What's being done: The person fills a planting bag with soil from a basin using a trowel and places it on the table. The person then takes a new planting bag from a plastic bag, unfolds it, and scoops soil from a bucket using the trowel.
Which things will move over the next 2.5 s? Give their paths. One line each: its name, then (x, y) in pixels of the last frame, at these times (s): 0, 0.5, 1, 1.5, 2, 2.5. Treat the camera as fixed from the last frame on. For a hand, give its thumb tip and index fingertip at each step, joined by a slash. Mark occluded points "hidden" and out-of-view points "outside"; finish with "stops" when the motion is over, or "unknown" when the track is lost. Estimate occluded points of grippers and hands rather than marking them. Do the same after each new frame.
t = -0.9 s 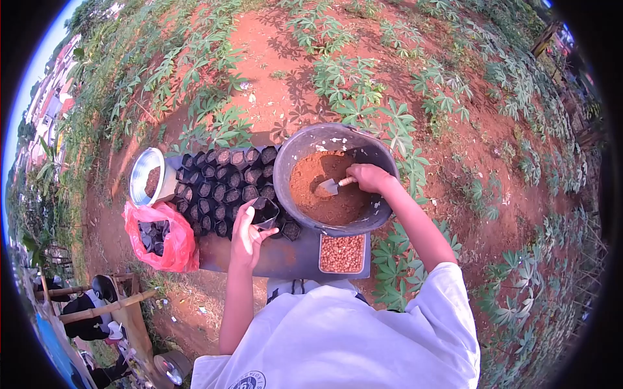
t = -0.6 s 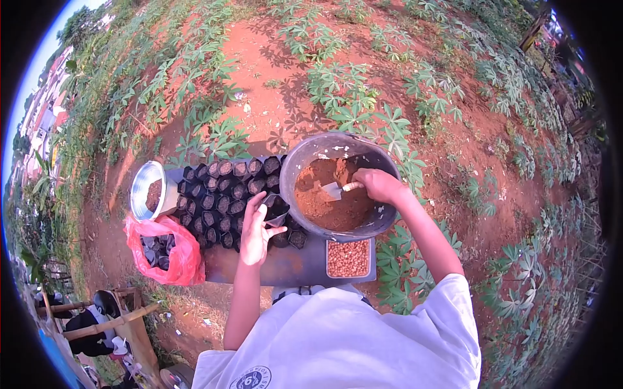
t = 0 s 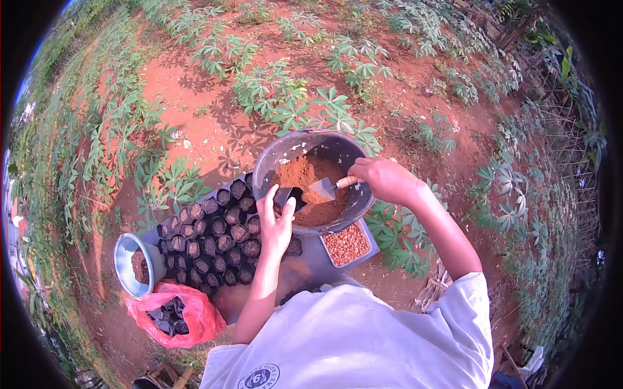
small metal trowel with wooden handle: (329, 187) (320, 191) (340, 175) (346, 178) (326, 187) (323, 192)
small black planting bag: (289, 200) (289, 200) (297, 196) (297, 197) (273, 227) (259, 247)
left hand: (292, 201)/(279, 186) (292, 202)/(279, 190) (287, 192)/(286, 185) (287, 195)/(286, 184) (258, 229)/(257, 217) (247, 252)/(246, 241)
right hand: (367, 180)/(356, 176) (354, 189)/(349, 184) (375, 179)/(367, 173) (370, 176)/(363, 167) (342, 178)/(340, 175) (340, 178)/(335, 176)

